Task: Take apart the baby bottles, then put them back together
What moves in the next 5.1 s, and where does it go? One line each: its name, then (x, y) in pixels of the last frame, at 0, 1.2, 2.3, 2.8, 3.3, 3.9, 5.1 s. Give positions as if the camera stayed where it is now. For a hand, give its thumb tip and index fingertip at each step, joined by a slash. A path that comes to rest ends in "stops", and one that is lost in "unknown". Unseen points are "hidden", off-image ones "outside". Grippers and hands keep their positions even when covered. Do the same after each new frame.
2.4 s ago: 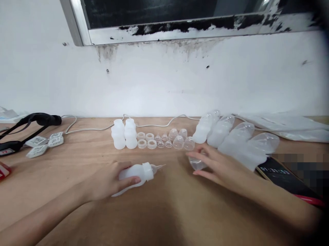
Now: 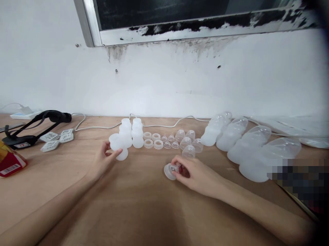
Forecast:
translucent screw ring: (170, 172) (160, 163) (159, 153) stops
clear silicone nipple: (175, 169) (165, 163) (169, 149) (170, 151) stops
frosted bottle body: (257, 166) (257, 166) (257, 166) (258, 165) (230, 173) (141, 178) (149, 196)
clear dome cap: (287, 148) (287, 148) (287, 148) (278, 156) (268, 164) (224, 163) (205, 154)
translucent screw ring: (274, 154) (274, 154) (274, 154) (263, 161) (251, 168) (156, 170) (176, 196)
clear silicone nipple: hidden hidden hidden hidden hidden (164, 165) (182, 180)
left hand: (121, 148)/(117, 143) (162, 169)/(167, 161) (157, 157)/(159, 147) (156, 163)/(158, 153) (166, 171)/(167, 155) (149, 188)/(151, 170) (161, 219)/(164, 198)
right hand: (174, 171)/(174, 168) (162, 158)/(164, 162) (169, 151)/(168, 149) (243, 145)/(258, 133) (238, 163)/(251, 161) (217, 166)/(220, 152) (191, 209)/(175, 201)

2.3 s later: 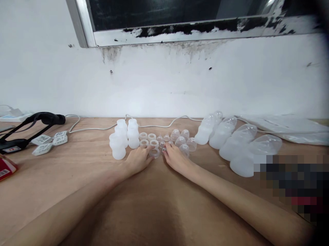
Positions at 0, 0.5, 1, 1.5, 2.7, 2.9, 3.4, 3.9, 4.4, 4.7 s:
frosted bottle body: (245, 161) (245, 161) (221, 169) (137, 178) (144, 195) (154, 183) (141, 185) (133, 148) (132, 145) (132, 145)
clear dome cap: (269, 144) (262, 151) (253, 159) (216, 160) (196, 152) stops
translucent screw ring: (259, 150) (249, 157) (238, 164) (151, 169) (169, 194) (170, 181) (177, 166) (177, 181) (164, 179) (160, 176)
clear silicone nipple: hidden hidden hidden (158, 164) (176, 177) (179, 180) (185, 167) (180, 180) (171, 177) (165, 175)
left hand: (153, 157)/(155, 147) (152, 162)/(153, 152) (160, 170)/(162, 154) (144, 187)/(146, 170) (155, 216)/(158, 196) (155, 199)/(156, 174) (149, 186)/(151, 171) (136, 147)/(134, 133) (171, 190)/(167, 169) (161, 185)/(167, 173)
right hand: (164, 151)/(164, 148) (231, 143)/(245, 131) (227, 160)/(238, 157) (209, 163)/(212, 149) (183, 205)/(168, 198) (177, 174)/(170, 173) (191, 174)/(177, 164) (180, 182)/(175, 178) (168, 174)/(169, 175) (162, 170)/(166, 175)

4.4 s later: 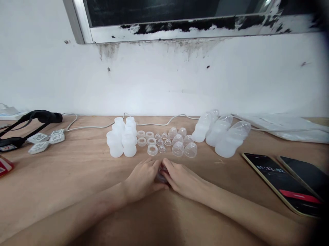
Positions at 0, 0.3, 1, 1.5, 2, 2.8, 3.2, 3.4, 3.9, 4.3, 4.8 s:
translucent screw ring: (161, 176) (157, 173) (148, 167) hidden hidden hidden hidden hidden (141, 148) stops
clear silicone nipple: (167, 174) (162, 172) (167, 158) hidden hidden (168, 148) stops
frosted bottle body: (200, 132) (200, 132) (200, 132) (200, 132) (200, 132) (200, 134) (200, 134) (201, 131) (158, 179) (129, 177) (148, 172)
clear dome cap: (208, 117) (208, 117) (208, 117) (208, 117) (208, 117) (208, 117) (204, 129) (202, 139) (193, 172) (199, 162) (197, 160)
translucent screw ring: hidden hidden hidden hidden hidden hidden hidden hidden (180, 174) (148, 168) (166, 170)
clear silicone nipple: hidden hidden hidden hidden hidden hidden hidden hidden hidden (156, 163) (176, 169)
left hand: (167, 186)/(164, 166) (158, 182)/(164, 170) (141, 170)/(147, 164) (144, 155)/(145, 155) (145, 154)/(150, 150) (143, 155)/(150, 152) (146, 160)/(154, 153) (150, 161)/(158, 151) (156, 188)/(163, 162) (130, 184)/(137, 162) (148, 181)/(154, 158)
right hand: (165, 171)/(166, 173) (158, 168)/(163, 172) (168, 157)/(166, 157) (173, 148)/(170, 144) (172, 145)/(171, 142) (186, 142)/(187, 127) (198, 122)/(199, 115) (197, 123)/(200, 117) (186, 169)/(183, 159) (193, 165)/(198, 153) (167, 174)/(169, 183)

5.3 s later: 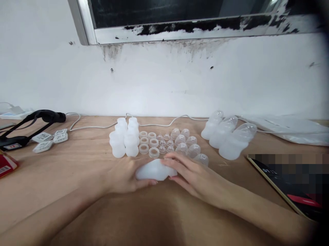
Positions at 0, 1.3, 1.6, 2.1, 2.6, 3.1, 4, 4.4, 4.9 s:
frosted bottle body: (151, 171) (113, 155) stops
translucent screw ring: (171, 168) (161, 174) (157, 172) (156, 163) (156, 161) stops
clear silicone nipple: hidden (163, 173) (159, 171) (168, 160) (165, 158) stops
frosted bottle body: (231, 146) (231, 146) (231, 146) (231, 146) (231, 146) (244, 153) (138, 183) (157, 179) (161, 182)
clear dome cap: (248, 131) (248, 131) (248, 131) (248, 131) (248, 131) (273, 139) (193, 163) hidden hidden
translucent screw ring: (242, 137) (242, 137) (242, 137) (242, 137) (242, 137) (260, 144) (154, 160) (176, 172) (182, 180)
clear silicone nipple: hidden hidden hidden hidden hidden hidden (160, 153) (184, 169) (183, 168)
left hand: (153, 182)/(156, 161) (118, 165)/(101, 147) (161, 183)/(159, 162) (155, 169)/(157, 159) (154, 165)/(156, 156) (162, 170)/(165, 156) (143, 184)/(145, 183) (156, 190)/(160, 168) (165, 194)/(167, 180)
right hand: (174, 180)/(163, 168) (162, 173)/(164, 169) (159, 170)/(160, 167) (167, 160)/(169, 158) (189, 143)/(188, 134) (245, 140)/(264, 133) (192, 168)/(194, 156) (182, 160)/(176, 162) (189, 194)/(177, 181)

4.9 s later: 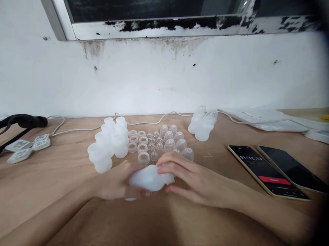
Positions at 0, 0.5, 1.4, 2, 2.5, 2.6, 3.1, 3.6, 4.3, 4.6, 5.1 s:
frosted bottle body: (145, 179) (138, 175) (123, 170) (115, 153) stops
translucent screw ring: (166, 175) (157, 167) (153, 186) (152, 185) (149, 179) (148, 180) hidden hidden hidden (131, 157) (131, 157)
clear silicone nipple: (168, 163) (167, 163) (155, 182) (155, 182) (152, 179) (152, 179) (161, 155) (162, 155) stops
frosted bottle body: (203, 131) (203, 131) (203, 131) (203, 131) (203, 131) (203, 131) (203, 131) (203, 131) (206, 151) (175, 188) (119, 198)
clear dome cap: (212, 116) (212, 116) (212, 116) (212, 116) (212, 116) (212, 116) (212, 116) (212, 116) (249, 133) (217, 176) (211, 168)
translucent screw ring: (209, 122) (209, 122) (209, 122) (209, 122) (209, 122) (209, 122) (209, 122) (209, 122) (228, 141) (198, 180) (144, 176)
left hand: (151, 191)/(153, 176) (140, 188)/(140, 165) (133, 211)/(142, 201) (128, 172)/(124, 170) (151, 187)/(152, 173) (150, 189)/(153, 175) (127, 180)/(131, 180) (132, 163)/(138, 158) (167, 177)/(163, 145) (181, 210)/(182, 179) (126, 193)/(133, 199)
right hand: (172, 188)/(161, 177) (166, 167)/(159, 163) (158, 186)/(158, 185) (157, 186)/(158, 184) (152, 177)/(153, 178) (152, 177)/(154, 179) (162, 157)/(164, 155) (162, 155)/(165, 150) (217, 136)/(225, 130) (199, 187)/(195, 170) (205, 174)/(204, 161)

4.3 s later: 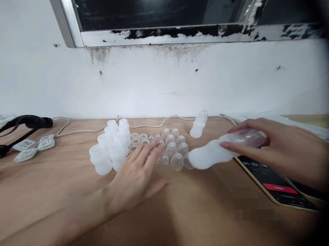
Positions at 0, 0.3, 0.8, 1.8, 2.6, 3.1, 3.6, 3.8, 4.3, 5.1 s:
frosted bottle body: (208, 155) (176, 192) (120, 200) (146, 188) (81, 188) (95, 171) stops
clear dome cap: (250, 139) (218, 180) (213, 173) (192, 166) stops
translucent screw ring: (230, 146) (199, 185) (146, 179) (169, 182) (163, 182) (152, 186) (149, 184) (147, 180) (146, 171) hidden
clear silicone nipple: hidden hidden (154, 172) hidden (163, 181) (151, 184) (156, 173) (158, 168) stops
clear dome cap: (203, 115) (203, 115) (203, 115) (203, 115) (203, 115) (203, 115) (203, 115) (203, 115) (203, 115) (213, 132)
left hand: (168, 181)/(165, 148) (182, 214)/(184, 183) (128, 195)/(134, 201) (151, 199)/(152, 189) (86, 196)/(80, 186) (99, 178)/(85, 160) (153, 192)/(153, 182) (148, 187)/(148, 177) (146, 177)/(147, 166) (165, 190)/(163, 166)
right hand: (218, 140)/(227, 135) (200, 191)/(197, 175) (207, 179)/(206, 165) (175, 194)/(162, 180) (166, 192)/(156, 176) (154, 190)/(152, 183) (154, 180)/(154, 182) (159, 167)/(162, 172) (159, 166)/(160, 158) (189, 114)/(193, 106)

